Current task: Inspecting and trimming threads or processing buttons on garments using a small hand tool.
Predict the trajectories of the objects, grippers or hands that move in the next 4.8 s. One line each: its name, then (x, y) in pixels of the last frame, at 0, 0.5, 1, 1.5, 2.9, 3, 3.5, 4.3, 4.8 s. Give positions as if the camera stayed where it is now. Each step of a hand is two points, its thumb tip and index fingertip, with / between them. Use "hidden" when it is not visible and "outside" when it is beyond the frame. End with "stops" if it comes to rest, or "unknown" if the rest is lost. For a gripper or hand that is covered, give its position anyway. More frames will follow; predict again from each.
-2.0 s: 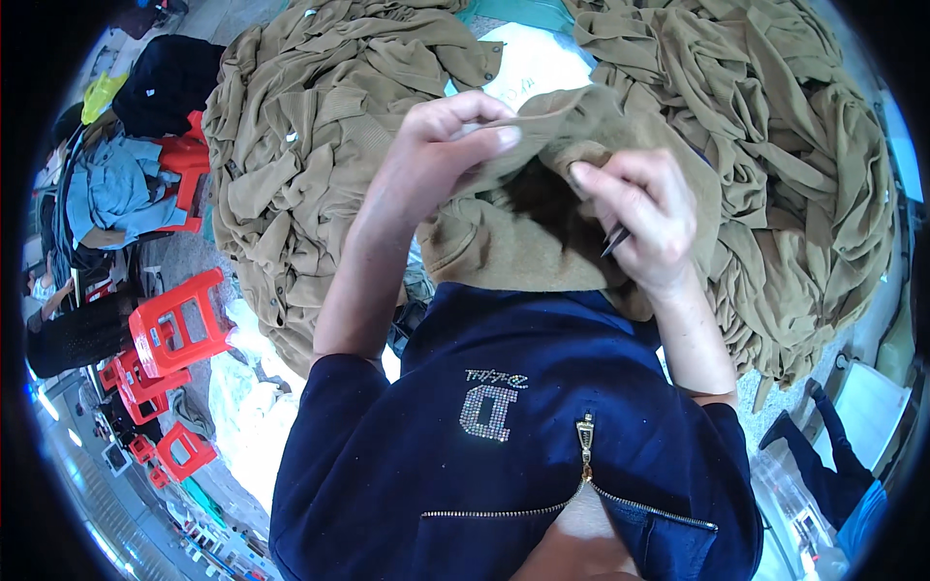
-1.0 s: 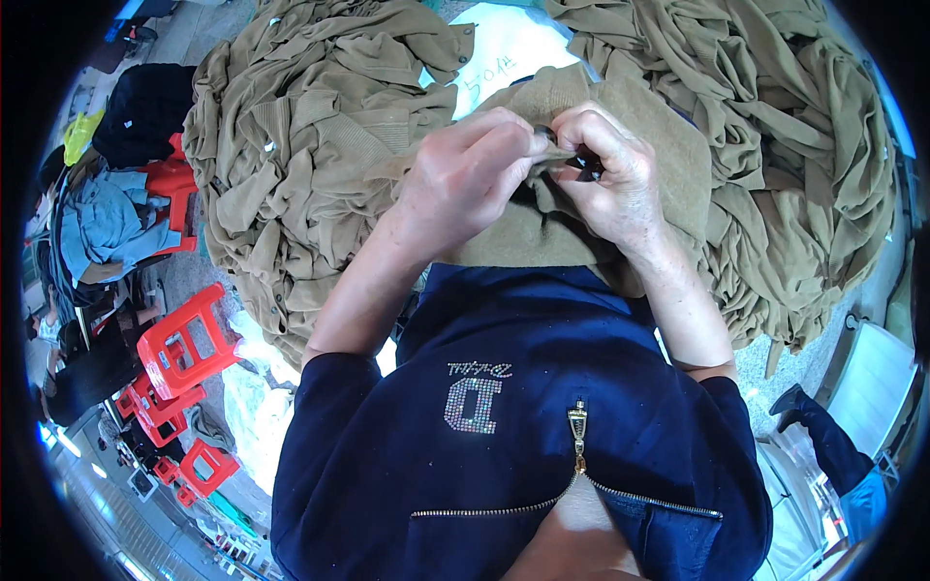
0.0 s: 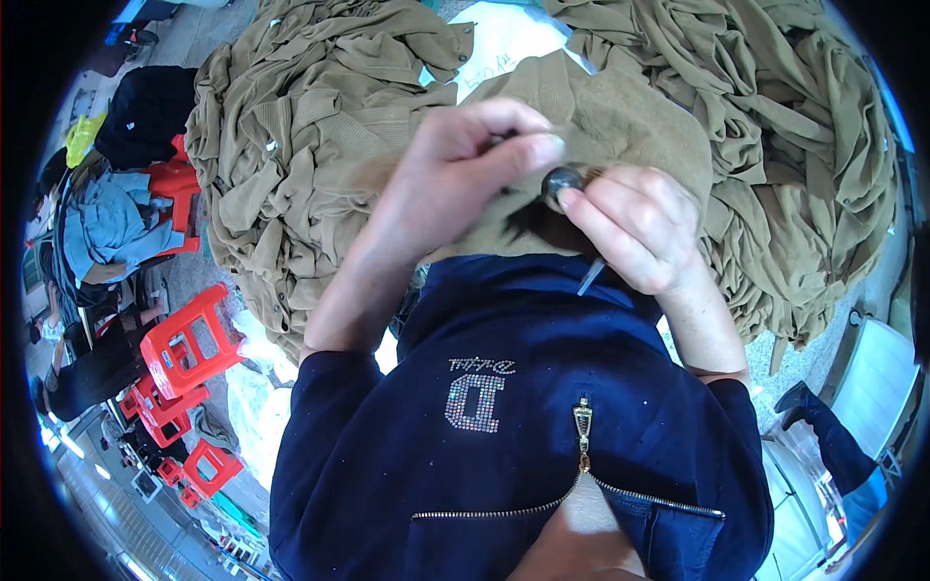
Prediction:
small black thread snips: (593, 273) (598, 203) (596, 175) (643, 206) (593, 204) (601, 204) (610, 197) (598, 277) (586, 244)
brown buttoned knit cardigan: (567, 153) (570, 143) (574, 145) (571, 161) (597, 146) (597, 147) (587, 150) (598, 155) (594, 146)
left hand: (548, 141)/(549, 147) (550, 197)/(546, 170) (533, 170)/(536, 158) (419, 173)/(424, 159) (542, 191)/(537, 158) (549, 197)/(539, 164) (498, 151)/(498, 138) (571, 166)/(568, 167) (546, 216)/(553, 188)
right hand: (588, 202)/(584, 183) (558, 190)/(571, 165) (557, 172)/(568, 155) (644, 213)/(644, 194) (568, 196)/(575, 179) (571, 199)/(579, 186) (615, 202)/(613, 181) (580, 224)/(585, 203) (574, 208)/(573, 168)

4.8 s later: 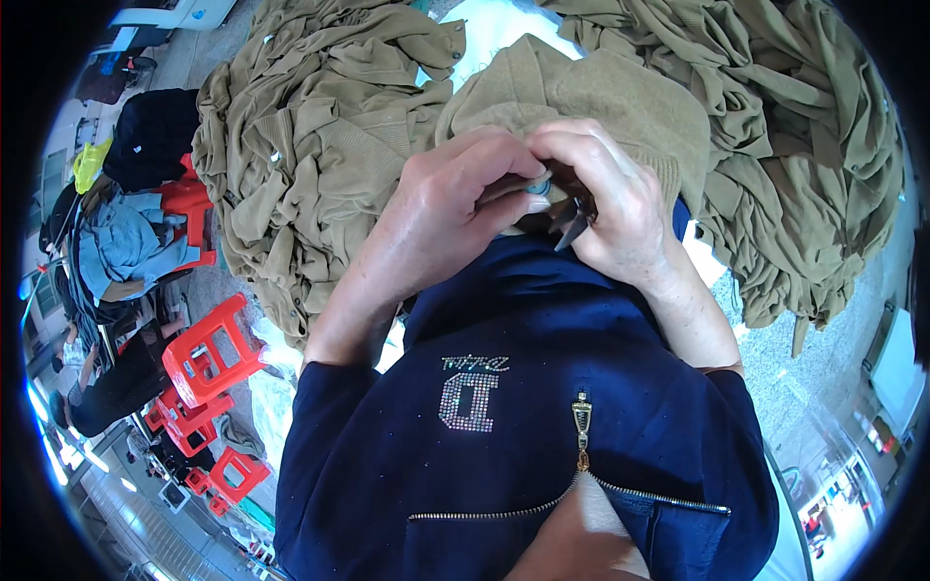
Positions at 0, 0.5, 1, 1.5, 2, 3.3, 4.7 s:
small black thread snips: (571, 224) (573, 220) (598, 194) hidden hidden hidden hidden
brown buttoned knit cardigan: (570, 123) (579, 124) (589, 115) (626, 130) hidden hidden hidden
brown buttoned knit cardigan: hidden hidden hidden hidden hidden (455, 186) (584, 178)
left hand: (529, 199)/(531, 170) (517, 186)/(506, 174) (525, 189)/(523, 178) (484, 149)/(476, 127) (425, 123)/(413, 103) (606, 275)/(607, 266) (239, 132)/(236, 121)
right hand: (559, 189)/(547, 146) (549, 200)/(563, 185) (554, 194)/(561, 163) (557, 123)/(566, 110) unknown

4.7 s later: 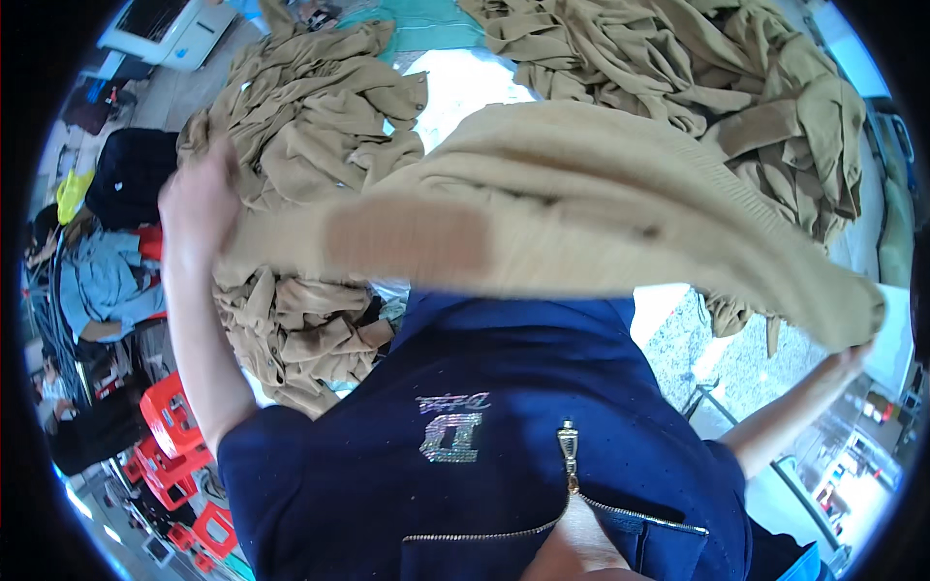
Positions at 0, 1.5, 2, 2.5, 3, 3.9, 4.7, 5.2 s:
brown buttoned knit cardigan: (552, 211) (510, 192) (542, 239) (569, 201) (543, 229) (534, 218) stops
left hand: (247, 159)/(245, 149) (197, 119)/(198, 134) (432, 118)/(437, 108) (546, 31)/(556, 10) (446, 95)/(444, 83) (564, 217)/(570, 231) (566, 218)/(573, 226) (577, 220)/(583, 222)
right hand: (865, 342)/(863, 315) (707, 317)/(708, 309) (668, 218)/(668, 208) (668, 195)/(674, 180) (683, 270)/(694, 254) (639, 261)/(634, 243) (619, 259)/(631, 246) (610, 255)/(625, 243)

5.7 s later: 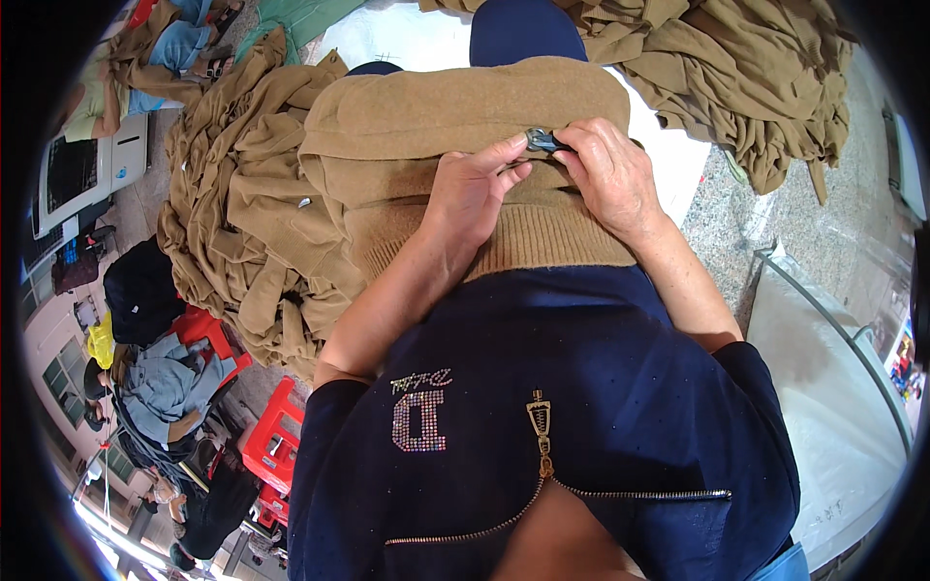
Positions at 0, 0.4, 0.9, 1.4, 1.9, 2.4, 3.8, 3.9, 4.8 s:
small black thread snips: (549, 142) (611, 115) (591, 145) (575, 167) (559, 190) (627, 137) (620, 63) (615, 60) hidden
brown buttoned knit cardigan: (472, 153) (483, 159) (491, 157) (484, 149) (482, 148) (478, 146) (458, 159) (463, 159) (461, 146)
left hand: (514, 139)/(523, 138) (459, 121)/(466, 121) (486, 104)/(491, 112) (422, 94)/(418, 97) (514, 107)/(511, 98) (479, 107)/(488, 97) (315, 182)/(312, 174) (354, 205)/(350, 199) (256, 213)/(243, 209)
right hand: (564, 156)/(565, 136) (609, 126)/(608, 112) (591, 152)/(594, 136) (609, 116)/(605, 105) (575, 198)/(571, 183) (627, 138)/(618, 126) (606, 74)/(601, 55) (601, 71)/(597, 54) unknown

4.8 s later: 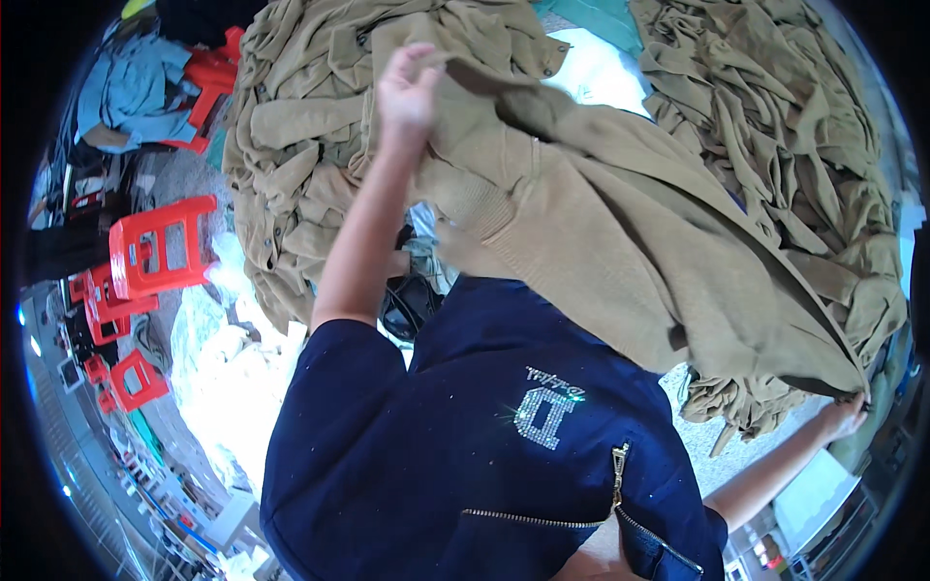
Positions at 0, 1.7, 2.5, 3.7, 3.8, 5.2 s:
small black thread snips: hidden hidden (689, 308) (680, 268) (682, 268) (661, 249)
brown buttoned knit cardigan: (625, 232) (645, 185) (693, 234) (658, 229) (656, 230) (677, 220)

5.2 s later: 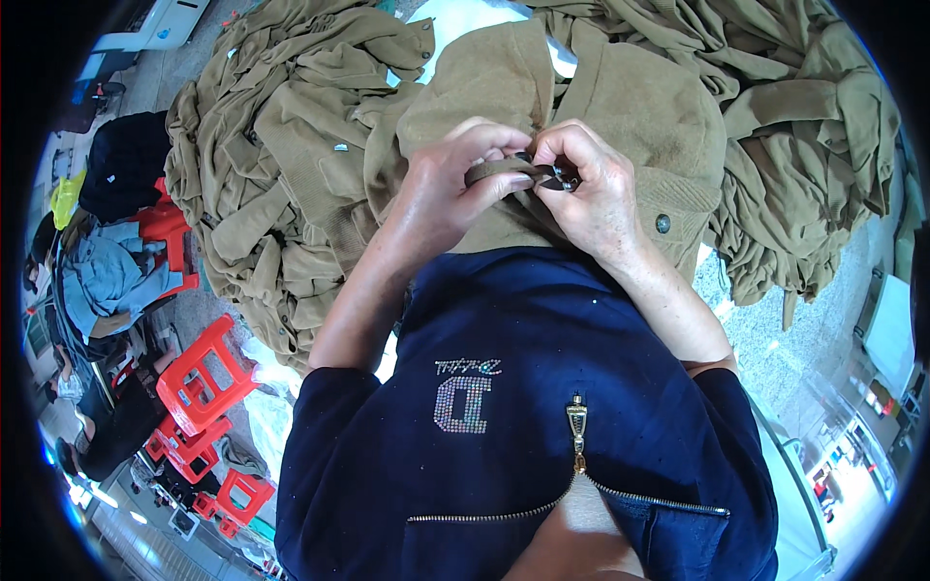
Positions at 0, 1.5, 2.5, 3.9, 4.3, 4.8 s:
small black thread snips: (561, 176) (569, 229) hidden (566, 176) hidden hidden
brown buttoned knit cardigan: (559, 138) (553, 139) (587, 151) (568, 139) (574, 127) outside
brown buttoned knit cardigan: (320, 153) (320, 153) (320, 153) (320, 153) (320, 153) (334, 136)
left hand: (520, 175)/(512, 148) (542, 194)/(535, 160) (434, 168)/(435, 161) (530, 193)/(529, 172) (484, 162)/(476, 158) (389, 170)/(383, 168)
right hand: (530, 172)/(546, 156) (570, 193)/(569, 181) (559, 209)/(563, 193) (530, 181)/(546, 158) (520, 172)/(524, 152) unknown

